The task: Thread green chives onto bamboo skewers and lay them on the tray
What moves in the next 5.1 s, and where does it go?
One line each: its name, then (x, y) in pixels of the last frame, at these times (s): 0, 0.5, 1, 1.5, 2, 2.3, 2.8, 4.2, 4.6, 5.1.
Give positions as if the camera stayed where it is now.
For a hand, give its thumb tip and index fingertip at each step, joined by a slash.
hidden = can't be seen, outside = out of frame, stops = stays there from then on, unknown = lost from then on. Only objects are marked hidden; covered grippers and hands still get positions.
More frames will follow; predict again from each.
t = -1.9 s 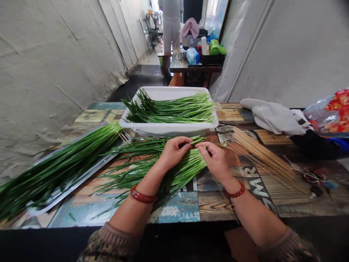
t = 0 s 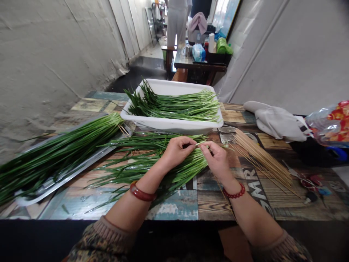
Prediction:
bamboo skewer threaded with green chives: (185, 169) (185, 170) (185, 170) (186, 170) (186, 171) (182, 166) (168, 179) outside (146, 252) (132, 236)
left hand: (194, 146)/(199, 148) (195, 146)/(199, 148) (195, 147)/(196, 151) (196, 148)/(196, 152) (202, 150)/(197, 156) (204, 141)/(193, 147) (186, 132)/(184, 111) unknown
right hand: (202, 147)/(199, 148) (202, 148)/(200, 148) (204, 147)/(203, 140) (207, 145)/(201, 145) (212, 145)/(204, 140) (221, 139)/(205, 143) (236, 134)/(221, 140) (235, 185)/(227, 199) (228, 180)/(219, 192) (213, 192)/(203, 163)

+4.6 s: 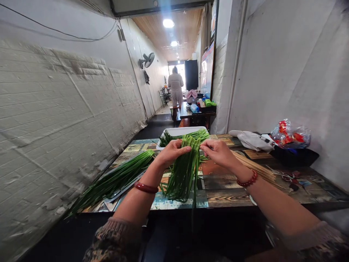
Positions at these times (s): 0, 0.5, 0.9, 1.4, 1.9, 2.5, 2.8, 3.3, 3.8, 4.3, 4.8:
bamboo skewer threaded with green chives: (184, 167) (180, 164) (177, 164) (186, 183) (194, 178) (195, 176) (197, 174) (198, 171) stops
left hand: (193, 149)/(194, 149) (190, 150)/(188, 150) (188, 150)/(190, 148) (194, 171)/(197, 167) (200, 159)/(202, 159) (200, 158)/(202, 158) stops
right hand: (201, 146)/(201, 153) (197, 149)/(196, 147) (194, 146)/(194, 148) (202, 170)/(204, 174) (207, 164)/(207, 167) (207, 163)/(206, 163) (207, 161)/(206, 163) (204, 157)/(201, 156) stops

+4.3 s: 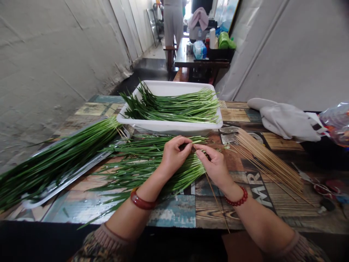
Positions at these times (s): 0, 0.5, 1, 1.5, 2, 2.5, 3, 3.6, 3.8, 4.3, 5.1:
bamboo skewer threaded with green chives: (184, 173) (184, 173) (185, 173) (185, 173) (185, 174) (186, 171) (183, 174) (178, 171) (178, 172) (177, 172) (181, 176)
left hand: (191, 144)/(193, 145) (190, 145)/(192, 147) (191, 146)/(192, 147) (191, 147)/(193, 150) (191, 147)/(194, 149) (192, 149)/(195, 151) (191, 152)/(191, 155) (181, 140)/(181, 141) (181, 140)/(182, 142) (184, 142)/(184, 142) (190, 143)/(191, 144)
right hand: (197, 152)/(192, 146) (198, 152)/(192, 146) (198, 152)/(193, 147) (197, 152)/(193, 149) (198, 151)/(198, 139) (206, 146)/(198, 147) (197, 151)/(194, 153) (197, 150)/(193, 151) (196, 150)/(193, 150) (196, 151)/(193, 150) (199, 152)/(196, 150)

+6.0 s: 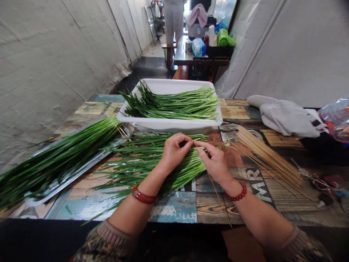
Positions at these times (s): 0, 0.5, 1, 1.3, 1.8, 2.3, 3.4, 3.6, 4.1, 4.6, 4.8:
bamboo skewer threaded with green chives: (185, 170) (184, 169) (184, 169) (183, 170) (185, 172) (184, 165) (111, 233) hidden hidden hidden hidden
right hand: (198, 149)/(193, 143) (199, 149)/(193, 143) (199, 149)/(197, 138) (198, 149)/(197, 138) (199, 148)/(198, 146) (216, 136)/(203, 137) (196, 143)/(186, 145) unknown

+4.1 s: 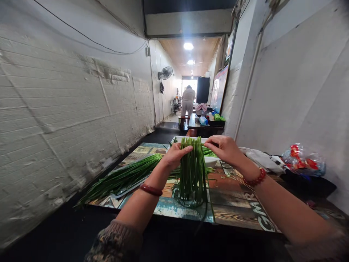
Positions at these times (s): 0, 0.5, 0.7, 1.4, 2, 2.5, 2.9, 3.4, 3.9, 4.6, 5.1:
bamboo skewer threaded with green chives: (192, 170) (194, 167) (196, 167) (208, 165) (216, 166) (219, 169) (218, 170) (216, 171) (216, 172) (215, 171) (213, 168)
left hand: (194, 148)/(197, 147) (197, 148)/(200, 148) (198, 149)/(201, 149) (206, 147)/(208, 150) (212, 148)/(214, 150) (212, 147)/(213, 152) (216, 153)/(215, 153) (217, 155)/(215, 155) (217, 158)/(214, 158) (218, 158)/(214, 160) (213, 157)/(212, 158)
right hand: (205, 144)/(206, 149) (206, 145)/(207, 152) (209, 146)/(210, 151) (215, 148)/(215, 154) (222, 151)/(221, 156) (224, 151)/(223, 157) (221, 153)/(220, 156) (217, 153)/(219, 157) (215, 154)/(216, 155) (212, 153)/(212, 155) (218, 149)/(214, 150)

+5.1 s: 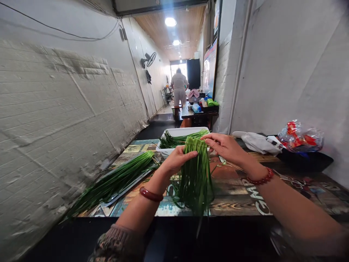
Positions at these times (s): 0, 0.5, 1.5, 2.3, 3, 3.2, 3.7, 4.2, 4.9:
bamboo skewer threaded with green chives: (196, 172) (195, 171) (174, 124) (119, 178) (118, 178) (121, 178) (122, 173) stops
left hand: (199, 154)/(200, 154) (195, 145)/(197, 149) (143, 163)/(141, 159) (132, 192)/(137, 193) (138, 168)/(133, 158) (140, 168)/(137, 158) (142, 165)/(139, 156) (189, 167)/(192, 159) (190, 167)/(192, 161)
right hand: (205, 143)/(202, 144) (206, 144)/(207, 150) (192, 105)/(194, 106) (142, 156)/(142, 156) (152, 162)/(151, 163) (155, 163)/(154, 164) (184, 173)/(180, 173) (205, 169)/(202, 172) (221, 155)/(217, 156)

